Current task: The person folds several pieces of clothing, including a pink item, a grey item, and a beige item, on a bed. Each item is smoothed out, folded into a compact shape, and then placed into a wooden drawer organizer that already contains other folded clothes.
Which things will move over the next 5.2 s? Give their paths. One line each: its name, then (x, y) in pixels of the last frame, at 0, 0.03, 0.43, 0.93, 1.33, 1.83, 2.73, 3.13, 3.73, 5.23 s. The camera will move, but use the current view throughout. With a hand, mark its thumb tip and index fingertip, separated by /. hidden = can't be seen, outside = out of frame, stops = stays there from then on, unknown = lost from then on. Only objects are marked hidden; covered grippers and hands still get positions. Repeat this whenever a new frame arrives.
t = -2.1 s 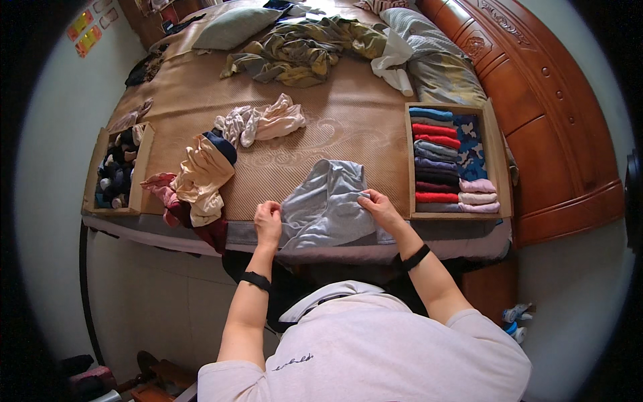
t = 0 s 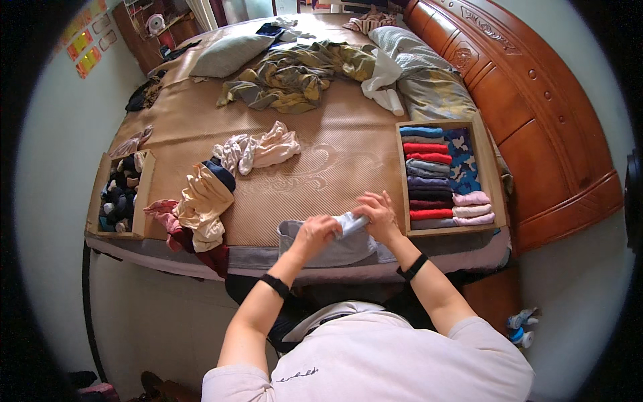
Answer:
grey underwear: (342, 239) (342, 240) (332, 242) (326, 244) (324, 245) (330, 244) (338, 233) (336, 247) (332, 245) (340, 226)
left hand: (330, 233)/(337, 229) (329, 237)/(337, 234) (321, 253)/(322, 244) (312, 255)/(299, 232) (310, 256)/(297, 233) (297, 243)/(285, 236) (317, 204)/(335, 215) (318, 204)/(330, 221) (321, 225)/(302, 213) (343, 237)/(337, 212)
right hand: (364, 220)/(357, 212) (364, 222)/(356, 217) (366, 251)/(363, 243) (347, 246)/(349, 225) (348, 246)/(350, 225) (363, 241)/(371, 238) (348, 222)/(346, 213) (356, 233)/(351, 232) (359, 227)/(350, 225) (349, 199)/(351, 198)

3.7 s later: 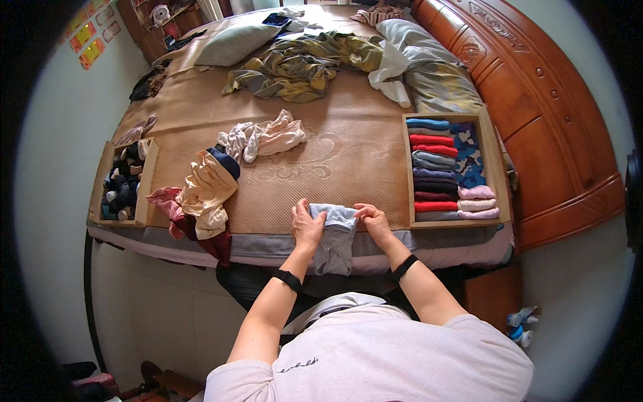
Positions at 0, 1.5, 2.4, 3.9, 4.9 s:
grey underwear: (335, 234) (343, 216) (336, 211) (336, 215) (337, 220)
left hand: (324, 214)/(305, 201) (346, 227)/(341, 201) (331, 258)/(339, 243) (334, 250)/(337, 235) (323, 216)/(316, 212)
right hand: (362, 218)/(354, 215) (353, 189)/(355, 187) (353, 256)/(346, 240) (355, 250)/(347, 236) (351, 211)/(357, 210)

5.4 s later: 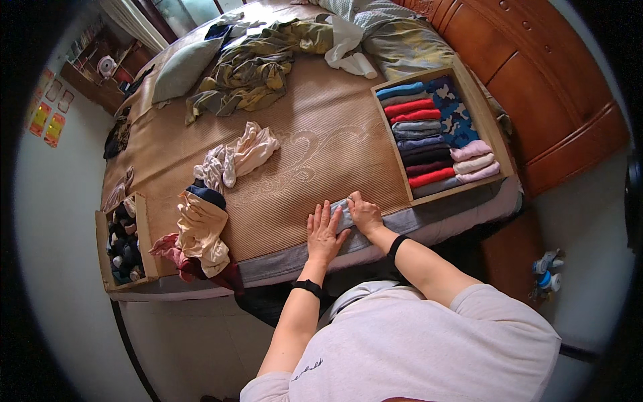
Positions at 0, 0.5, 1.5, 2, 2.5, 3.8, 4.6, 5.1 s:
grey underwear: (342, 214) (331, 223) (332, 226) (340, 223) (347, 220) (337, 216) (336, 215) (330, 222)
left hand: (346, 232)/(339, 208) (312, 243)/(313, 223) (329, 245)/(313, 235) (344, 237)/(337, 227) (346, 229)/(340, 225) (334, 222)/(335, 219) (336, 231)/(331, 227) (328, 250)/(326, 244)
right hand: (348, 202)/(354, 200) (353, 207)/(355, 194) (363, 207)/(363, 198) (338, 224)/(347, 215) (359, 217)/(358, 213) (347, 234)/(346, 222) (339, 226)/(338, 221) (332, 228)/(331, 221)

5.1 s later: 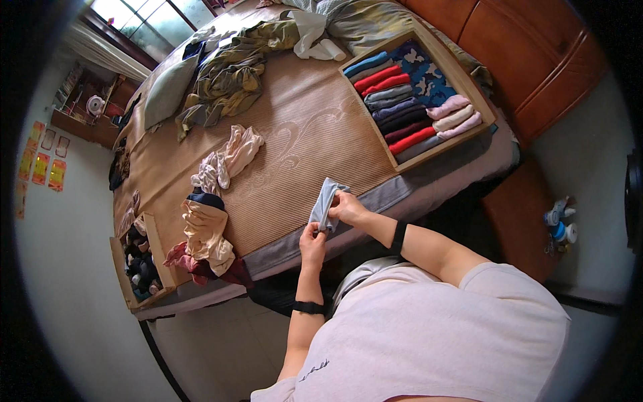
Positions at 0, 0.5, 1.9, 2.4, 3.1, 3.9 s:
left hand: (327, 232)/(324, 227) (329, 225)/(322, 225) (352, 223)/(335, 206) (310, 220)/(303, 216) (312, 223)/(308, 218) (325, 218)/(300, 200)
right hand: (327, 210)/(325, 203) (330, 207)/(333, 203) (338, 201)/(330, 201) (318, 214)/(316, 212) (337, 220)/(326, 222) (329, 210)/(324, 182)

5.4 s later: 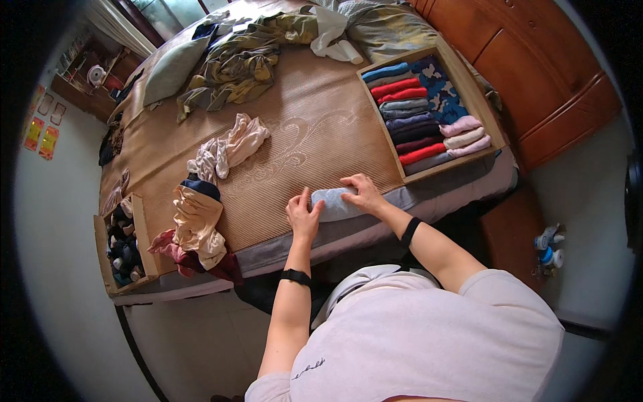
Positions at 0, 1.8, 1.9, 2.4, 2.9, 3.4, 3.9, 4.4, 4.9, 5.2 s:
grey underwear: (335, 204) (333, 209) (333, 209) (376, 180) (443, 118) (459, 118) (468, 121) (456, 119) stops
pale pink underwear: (246, 139) (246, 139) (246, 139) (246, 139) (246, 139) (246, 139) (246, 139) (246, 139) (240, 146) (284, 172)
left hand: (323, 202)/(306, 189) (322, 225)/(316, 211) (321, 221)/(309, 207) (324, 209)/(314, 193) (317, 214)/(315, 200) (319, 214)/(316, 200) (322, 210)/(318, 198) (304, 203)/(302, 196) (243, 180)/(233, 178) (301, 216)/(301, 216)
right hand: (343, 197)/(343, 180) (347, 210)/(343, 191) (349, 206)/(346, 185) (385, 187)/(376, 173) (449, 118)/(448, 119) (449, 127)/(454, 133) (447, 131)/(448, 127) (353, 188)/(357, 168) (345, 196)/(347, 175) (346, 193)/(349, 173)

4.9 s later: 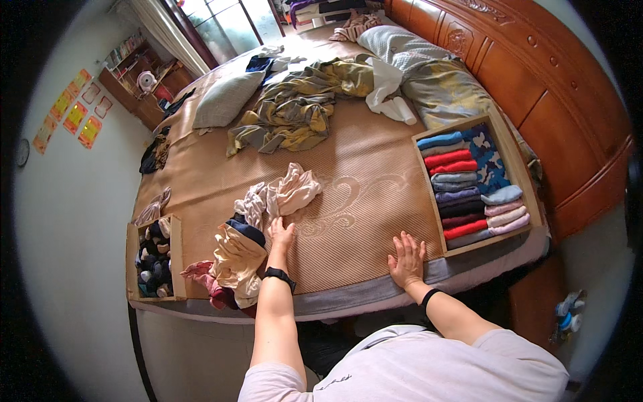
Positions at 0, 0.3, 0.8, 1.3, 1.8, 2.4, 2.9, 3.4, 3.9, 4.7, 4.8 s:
pale pink underwear: (296, 190) (340, 229) (345, 274) (364, 287) (367, 286) (369, 287) (377, 285) (367, 286) (374, 293) (368, 296) (368, 294)
left hand: (294, 222)/(284, 217) (347, 271)/(346, 271) (316, 306)/(316, 303) (322, 313)/(316, 307) (328, 294)/(327, 293) (310, 284)/(314, 284) (363, 265)/(360, 271) (301, 274)/(314, 265) (372, 288)/(389, 281) (300, 286)/(304, 275) (297, 284)/(300, 273)
right hand: (390, 257)/(397, 238) (392, 254)/(399, 236) (370, 250)/(376, 234) (421, 274)/(420, 277) (392, 279)/(395, 271) (416, 258)/(412, 258) (395, 291)/(393, 281) (410, 285)/(403, 280) (397, 306)/(393, 301) (425, 266)/(423, 261) (428, 265)/(426, 260)

